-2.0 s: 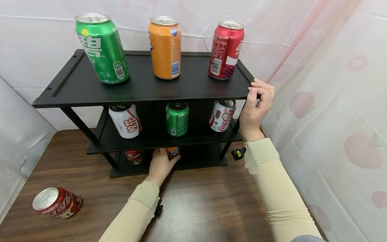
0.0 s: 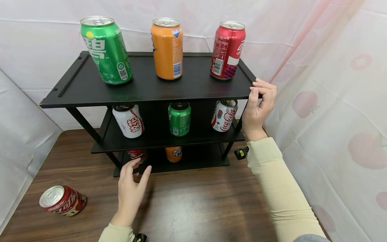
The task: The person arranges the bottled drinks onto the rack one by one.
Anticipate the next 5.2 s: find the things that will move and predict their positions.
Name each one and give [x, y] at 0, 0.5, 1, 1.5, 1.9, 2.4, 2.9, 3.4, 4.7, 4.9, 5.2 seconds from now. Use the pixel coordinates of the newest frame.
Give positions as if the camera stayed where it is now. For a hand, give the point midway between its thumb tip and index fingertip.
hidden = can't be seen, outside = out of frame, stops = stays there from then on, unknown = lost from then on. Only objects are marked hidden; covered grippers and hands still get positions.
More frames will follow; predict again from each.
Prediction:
left hand: [142, 165] [125, 165] [104, 166] [83, 170] [68, 177] [62, 181] [55, 189] [52, 194] [54, 196] [56, 195] [60, 194]

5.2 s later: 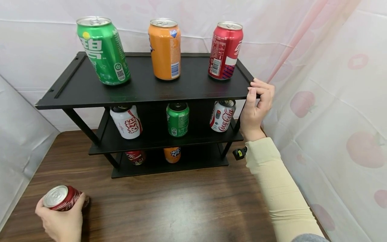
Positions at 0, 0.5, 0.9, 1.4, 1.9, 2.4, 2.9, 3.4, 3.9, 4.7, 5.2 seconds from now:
red and gold Coca-Cola can: [66, 200] [80, 193] [100, 186] [126, 182] [154, 177] [173, 172] [187, 167] [196, 164] [200, 157] [207, 149] [208, 147]
left hand: [57, 196] [72, 190] [96, 183] [123, 179] [153, 175] [173, 169] [187, 165] [196, 162] [200, 156] [206, 147] [208, 145]

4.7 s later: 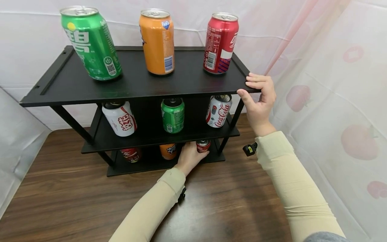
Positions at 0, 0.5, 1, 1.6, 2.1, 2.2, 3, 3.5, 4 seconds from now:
left hand: [203, 144] [205, 142] [206, 141] [206, 141] [206, 141] [205, 142] [203, 143] [199, 145] [196, 154]

